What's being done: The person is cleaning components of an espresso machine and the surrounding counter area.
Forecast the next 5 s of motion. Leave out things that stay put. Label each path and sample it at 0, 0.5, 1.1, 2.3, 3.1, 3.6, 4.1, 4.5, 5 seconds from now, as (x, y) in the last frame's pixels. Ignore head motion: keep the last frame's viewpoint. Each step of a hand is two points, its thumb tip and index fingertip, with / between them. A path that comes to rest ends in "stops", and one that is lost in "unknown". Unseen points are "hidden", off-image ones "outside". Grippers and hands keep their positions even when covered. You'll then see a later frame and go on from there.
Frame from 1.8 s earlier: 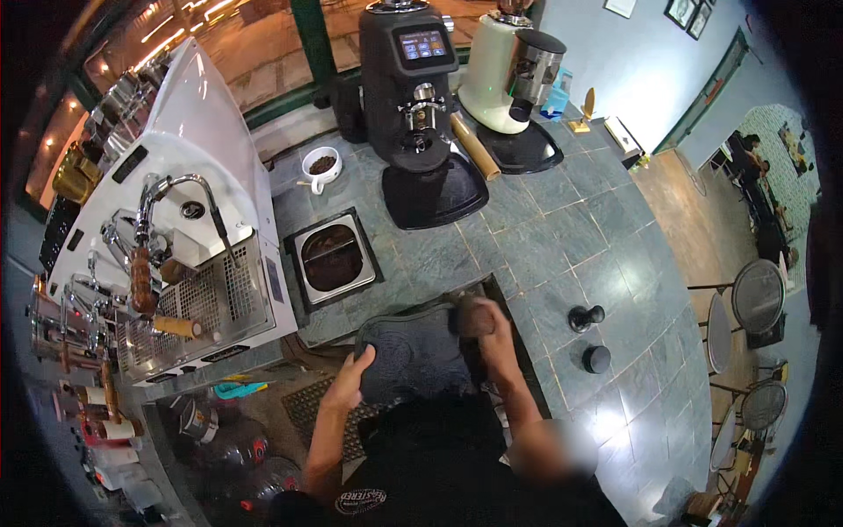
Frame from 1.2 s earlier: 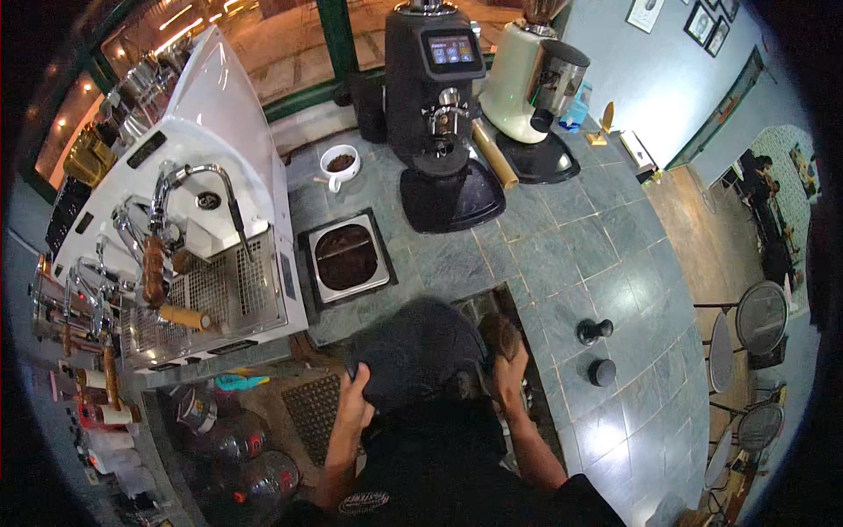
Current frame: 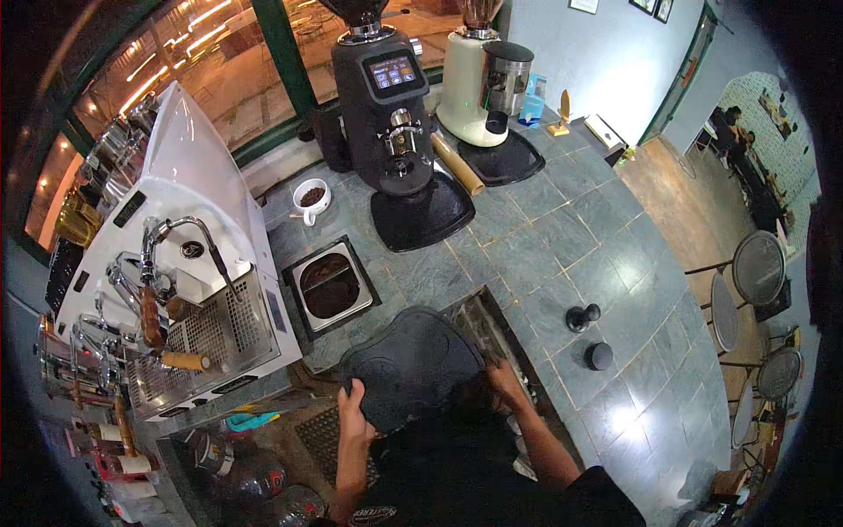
black rubber tamping mat: (411, 362) (422, 296) (423, 286) stops
brown cleaning cloth: (489, 365) (493, 368) (470, 317) (438, 366) (427, 355) (434, 337) (411, 334) (415, 354) (435, 344)
left hand: (360, 375)/(370, 366) (396, 294)/(381, 284) (406, 343)/(404, 333) (415, 348)/(418, 344) (377, 327)/(386, 322) (367, 329)/(367, 321) (322, 316)/(361, 307) (369, 354)/(367, 349) (389, 349)/(381, 322)
right hand: (488, 369)/(485, 359) (493, 375)/(502, 359) (469, 326)/(469, 313) (461, 338)/(460, 335) (480, 347)/(480, 330) (502, 329)/(498, 324) (514, 319)/(465, 316) (466, 370)/(474, 326) (489, 335)/(487, 309)

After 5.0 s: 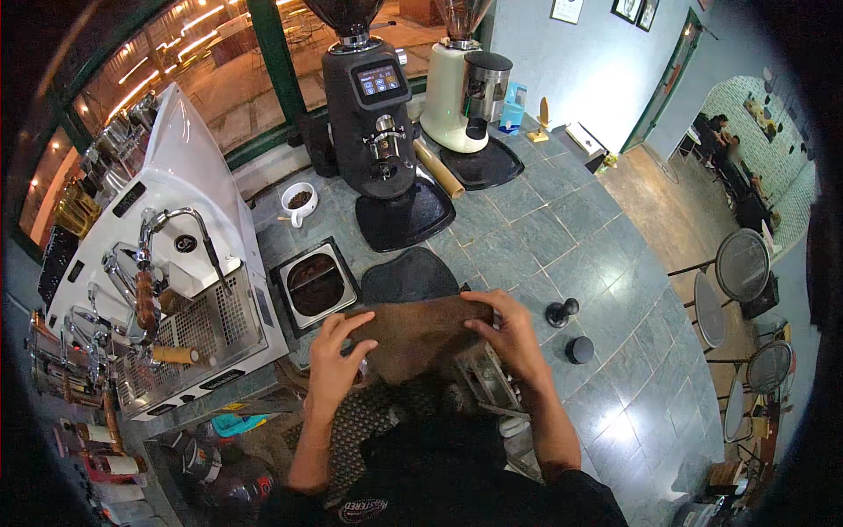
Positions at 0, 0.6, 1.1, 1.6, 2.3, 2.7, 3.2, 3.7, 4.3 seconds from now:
brown cleaning cloth: (418, 335) (427, 339) (413, 291) (424, 311) (466, 246) (429, 261) (403, 326) (426, 330) (415, 299)
left hand: (372, 340)/(365, 314) (367, 315)/(356, 305) (371, 277)/(366, 269) (401, 328)/(391, 316) (398, 336)/(394, 318) (392, 342)/(397, 320) (396, 345)/(394, 321) (387, 339)/(391, 322) (372, 298)/(389, 277)
right hand: (469, 325)/(467, 300) (477, 299)/(481, 292) (448, 249)/(448, 244) (456, 308)/(456, 293) (452, 270)/(455, 259) (445, 268)/(437, 254) (399, 307)/(386, 295) (432, 311)/(420, 302) (416, 329)/(397, 309)

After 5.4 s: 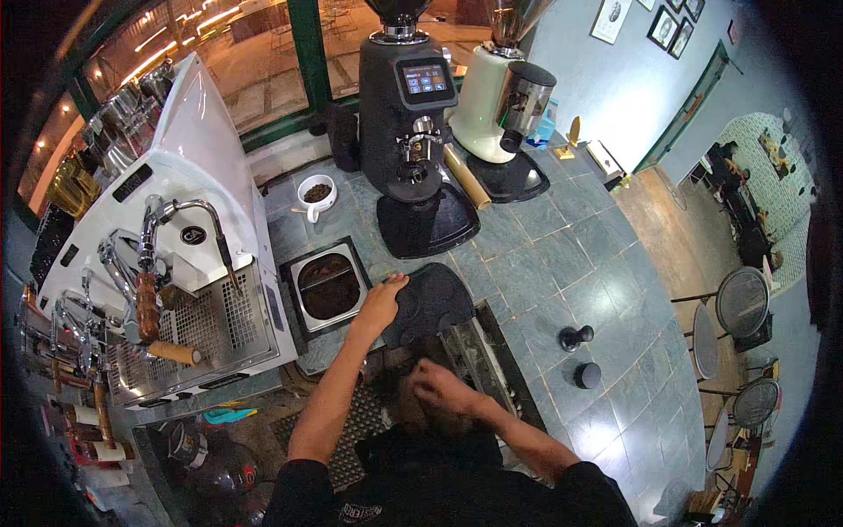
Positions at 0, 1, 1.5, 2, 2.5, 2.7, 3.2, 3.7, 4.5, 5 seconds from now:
brown cleaning cloth: (428, 404) (481, 265) (484, 232) (476, 236) (443, 241) (430, 242) (448, 258) (477, 267) (518, 266) (484, 279)
left hand: (387, 300)/(407, 277) (426, 319)/(419, 283) (437, 315)/(415, 275) (432, 282)/(413, 254) (439, 291)/(424, 265) (431, 289)/(417, 269) (424, 302)/(414, 277) (416, 287)/(409, 284) (427, 287)/(414, 290) (413, 272)/(411, 259)
right hand: (418, 389)/(410, 380) (503, 254)/(510, 238) (443, 219)/(449, 200) (454, 223)/(456, 200) (405, 232)/(397, 214) (403, 249)/(387, 237) (426, 261)/(413, 253) (450, 274)/(439, 268) (494, 265)/(493, 241) (486, 275)/(485, 255)

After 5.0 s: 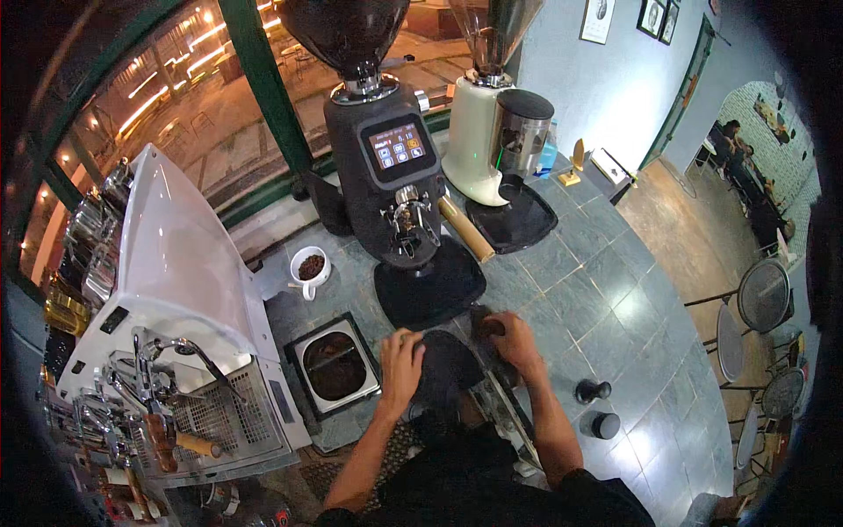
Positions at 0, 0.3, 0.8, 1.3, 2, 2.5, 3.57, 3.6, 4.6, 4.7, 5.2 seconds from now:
brown cleaning cloth: (493, 340) (486, 320) (454, 251) (409, 247) (444, 307) (511, 332) (445, 286) (447, 284) (430, 261) (433, 265) (457, 300)
black dosing ring: (411, 248) (411, 249) (393, 317) (395, 357) (395, 360) (434, 349) stops
left hand: (416, 344)/(413, 332) (393, 256)/(386, 243) (382, 313)/(381, 304) (394, 341)/(393, 342) (396, 346)/(393, 344) (420, 342)/(418, 335) (406, 258)/(409, 261) (402, 252)/(404, 256) (388, 239)/(380, 242) (393, 250)/(384, 252) (438, 263)/(438, 260)
right hand: (494, 335)/(491, 314) (482, 327)/(481, 306) (434, 259)/(425, 237) (419, 261)/(406, 246) (439, 280)/(417, 268) (509, 302)/(501, 294) (454, 255)/(455, 259) (449, 246)/(451, 250) (437, 229)/(446, 229) (444, 236)/(451, 236) (449, 295)/(460, 265)

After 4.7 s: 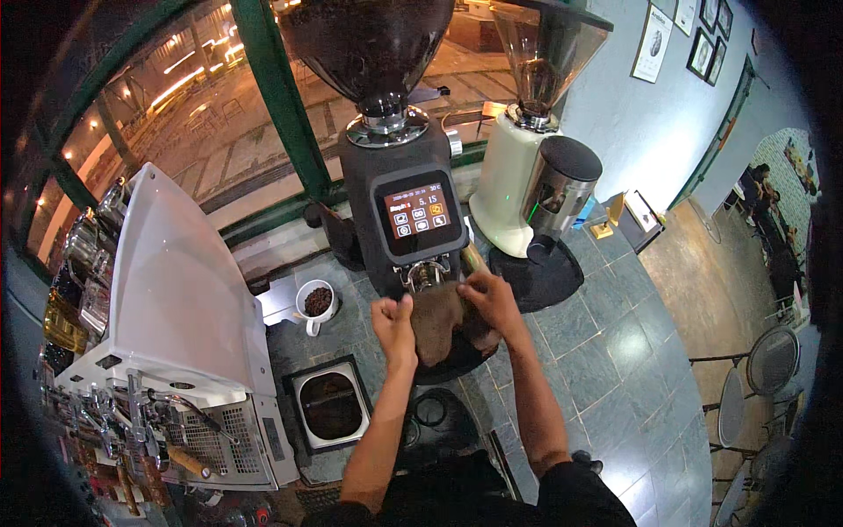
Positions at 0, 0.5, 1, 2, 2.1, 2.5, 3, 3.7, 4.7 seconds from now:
brown cleaning cloth: (444, 321) (463, 373) (454, 381) (491, 312) (498, 310) (484, 306) (490, 306) (488, 318) (468, 315)
left hand: (404, 301)/(394, 301) (449, 332)/(449, 326) (427, 347)/(431, 341) (408, 358)/(405, 347) (411, 358)/(408, 347) (400, 362)/(398, 353) (394, 361)/(394, 352) (394, 364)/(395, 356) (383, 370)/(381, 364)
right hand: (461, 291)/(467, 291) (456, 366)/(472, 337) (461, 354)/(458, 351) (443, 293)/(438, 285) (442, 289)/(437, 281) (435, 292)/(432, 284) (434, 290)/(435, 280) (474, 271)/(471, 261) (462, 275)/(463, 268)

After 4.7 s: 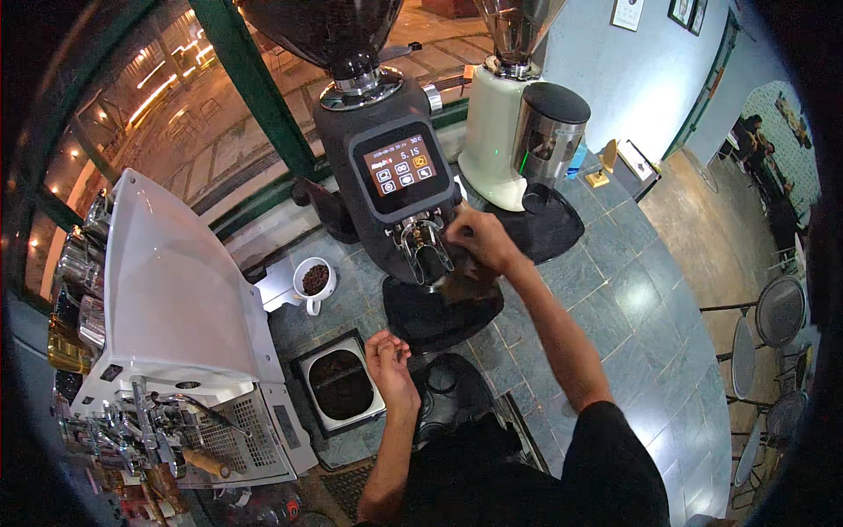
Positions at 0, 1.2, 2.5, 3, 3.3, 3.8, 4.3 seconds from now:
brown cleaning cloth: (469, 274) (416, 316) (427, 311) (462, 300) (466, 303) (434, 306) (440, 320)
left hand: (388, 340)/(385, 334) (407, 339)/(403, 320) (422, 332)/(419, 315) (474, 336)/(466, 313) (474, 333)/(464, 311) (470, 348)/(463, 328) (457, 341)/(447, 325)
right hand: (458, 233)/(459, 226) (406, 249)/(405, 236) (412, 253)/(409, 232) (444, 234)/(438, 212) (442, 240)/(440, 221) (412, 264)/(401, 237) (404, 252)/(408, 234)

